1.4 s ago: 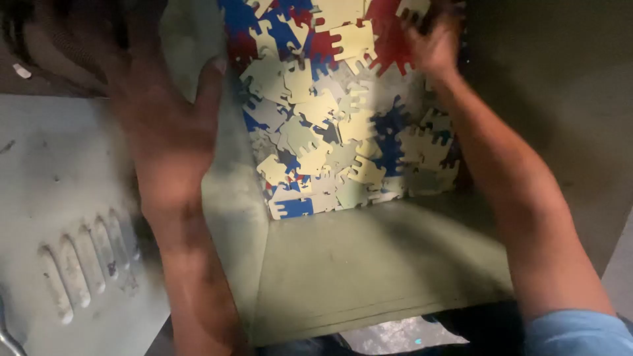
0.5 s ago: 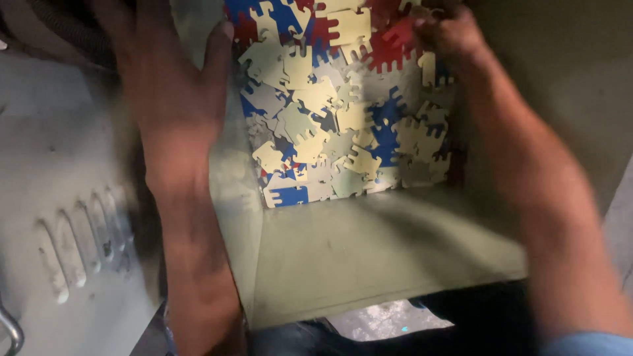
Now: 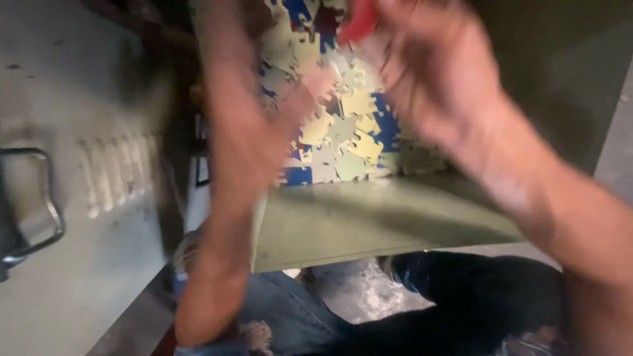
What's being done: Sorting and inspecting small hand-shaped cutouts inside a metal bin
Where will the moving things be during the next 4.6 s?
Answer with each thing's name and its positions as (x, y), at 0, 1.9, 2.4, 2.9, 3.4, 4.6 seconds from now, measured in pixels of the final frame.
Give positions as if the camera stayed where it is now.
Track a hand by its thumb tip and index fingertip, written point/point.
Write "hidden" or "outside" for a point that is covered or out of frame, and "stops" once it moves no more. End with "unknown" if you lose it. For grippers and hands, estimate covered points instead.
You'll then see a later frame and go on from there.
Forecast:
stack of red cutouts: (359, 20) (240, 52) (239, 74) (191, 53) (179, 62) (222, 65)
red notched cutout: hidden (351, 13) (296, 55) hidden hidden hidden
red notched cutout: hidden hidden hidden (310, 24) (304, 37) (361, 27)
left hand: (327, 81)/outside (251, 46)/outside (221, 66)/(231, 11) (195, 45)/(162, 0) (201, 61)/(173, 18) (232, 74)/(242, 44)
right hand: (387, 11)/outside (364, 2)/outside (327, 81)/(319, 38) (321, 43)/(323, 17) (308, 55)/(305, 2) (356, 35)/(354, 22)

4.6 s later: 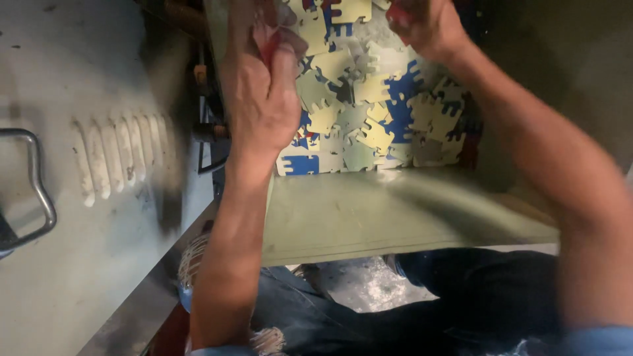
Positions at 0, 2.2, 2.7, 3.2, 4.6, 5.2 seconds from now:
stack of red cutouts: (269, 42) (293, 54) (292, 50) (286, 34) (275, 52) (281, 61)
left hand: (278, 52)/(293, 20) (302, 64)/outside (343, 60)/outside (298, 54)/outside (267, 14)/outside (245, 13)/outside
right hand: (393, 23)/(392, 9) outside (347, 24)/outside unknown

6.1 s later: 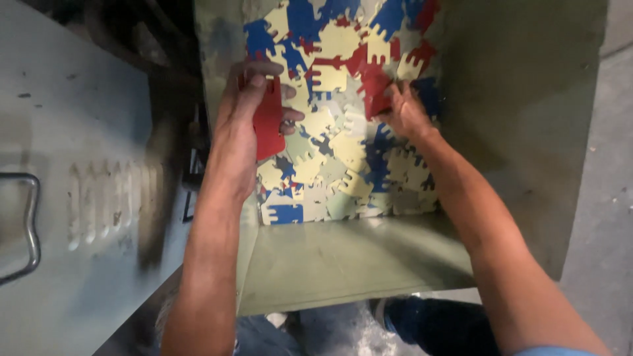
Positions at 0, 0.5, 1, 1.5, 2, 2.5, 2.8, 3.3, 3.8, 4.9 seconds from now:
stack of red cutouts: (269, 121) (268, 121) (308, 164) (305, 162) (303, 164) (305, 165) (305, 153) (304, 134) (307, 145) (324, 157)
red notched cutout: (376, 97) (375, 98) (369, 99) (364, 92) (362, 100) (370, 92) (369, 89) (370, 67) (367, 84) (375, 157)
cream notched cutout: (409, 67) (409, 67) (409, 67) (409, 67) (409, 67) (389, 75) (388, 70) (386, 64) (385, 60) (412, 105)
left hand: (260, 85)/(276, 71) (266, 88)/(281, 83) (302, 116)/(326, 120) (287, 115)/(322, 128) (281, 122)/(316, 130) (280, 119)/(316, 127) (282, 109)/(314, 119) (286, 106)/(313, 117) (283, 100)/(317, 109) (350, 136)/(350, 126)
right hand: (378, 120)/(388, 88) (380, 122)/(390, 94) (371, 126)/(386, 87) (371, 126)/(376, 98) (386, 116)/(373, 89) (379, 98)/(376, 88) (378, 97)/(372, 82) (377, 72)/(370, 74) (369, 101)/(368, 64) (385, 153)/(404, 149)

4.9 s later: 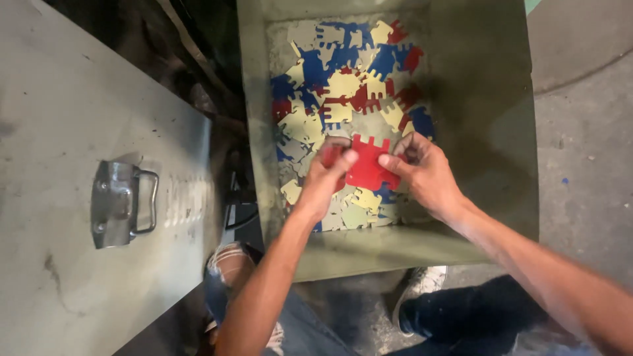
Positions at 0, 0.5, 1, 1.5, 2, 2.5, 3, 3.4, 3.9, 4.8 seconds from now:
stack of red cutouts: (334, 166) (347, 175) (340, 179) (355, 181) (345, 179) (352, 201) (274, 183) stops
red notched cutout: (372, 164) (391, 176) (364, 180) hidden hidden hidden hidden hidden hidden hidden
left hand: (353, 149)/(352, 144) (342, 156)/(340, 154) (326, 152)/(335, 151) (343, 155)/(350, 154) (352, 166)/(347, 159) (359, 179)/(370, 172) (286, 176)/(294, 153) (284, 176)/(292, 148) (277, 172)/(285, 146) (284, 172)/(290, 146)
right hand: (379, 161)/(393, 158) (389, 181)/(409, 158) (364, 172)/(376, 186) (367, 168)/(370, 174) (355, 182)/(371, 142) (346, 224)/(338, 156) (378, 153)/(379, 139) (382, 173)/(381, 161) (374, 179)/(381, 166) (370, 181)/(368, 168)

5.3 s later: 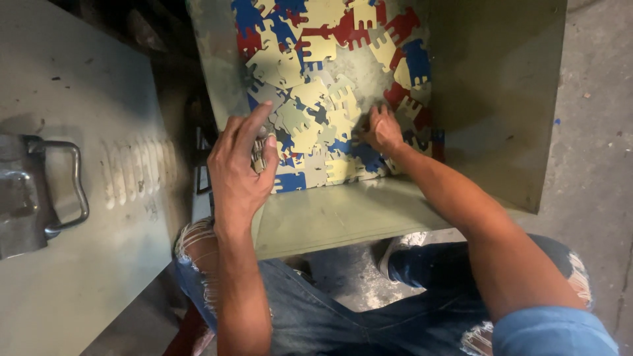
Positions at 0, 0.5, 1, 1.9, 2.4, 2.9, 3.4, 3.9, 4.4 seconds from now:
stack of red cutouts: (259, 154) (269, 150) (279, 141) (268, 130) (265, 131) (274, 160) (425, 195) outside outside
red notched cutout: (397, 59) (397, 59) (397, 59) (382, 71) (384, 80) (405, 85) hidden hidden hidden
cream notched cutout: (383, 49) (383, 49) (383, 49) (385, 42) (392, 41) hidden hidden hidden hidden
left hand: (272, 138)/(273, 104) (287, 147)/(294, 116) (306, 138)/(301, 101) (274, 133)/(289, 98) (251, 134)/(284, 93) (231, 134)/(282, 110) (452, 167)/(464, 150) (392, 75)/(400, 73) (472, 146)/(492, 141)
right hand: (361, 136)/(372, 112) (390, 117)/(397, 88) (398, 113)/(388, 95) (376, 88)/(389, 57) (380, 82)/(383, 62) (402, 120)/(398, 76) (401, 219)/(418, 174) outside outside

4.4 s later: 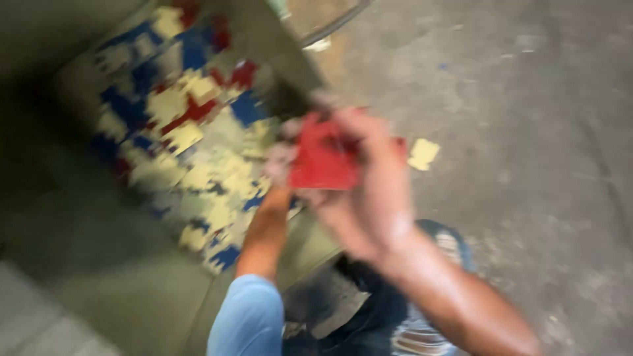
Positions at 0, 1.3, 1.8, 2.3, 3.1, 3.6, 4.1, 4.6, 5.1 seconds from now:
stack of red cutouts: (326, 153) (215, 140) (205, 153) (230, 148) (233, 152) (272, 137) (239, 157) (203, 179) (200, 162)
red notched cutout: hidden hidden (266, 172) (195, 146) hidden hidden hidden hidden hidden
red notched cutout: (201, 110) (201, 110) (201, 110) (201, 110) (201, 110) (199, 124) (192, 127) (194, 134) hidden
left hand: (307, 144)/(316, 131) (194, 157)/(189, 148) (273, 179)/(256, 174) (185, 156)/(186, 152) (197, 134)/(166, 130) (211, 132)/(191, 127) (203, 135)/(179, 132) (192, 138)/(187, 136) (200, 145)/(179, 127)
right hand: (346, 117)/(315, 105) (206, 129)/(202, 106) (202, 113)/(183, 119) (229, 109)/(218, 108) (224, 107)/(208, 114) (274, 59)/(267, 62) unknown

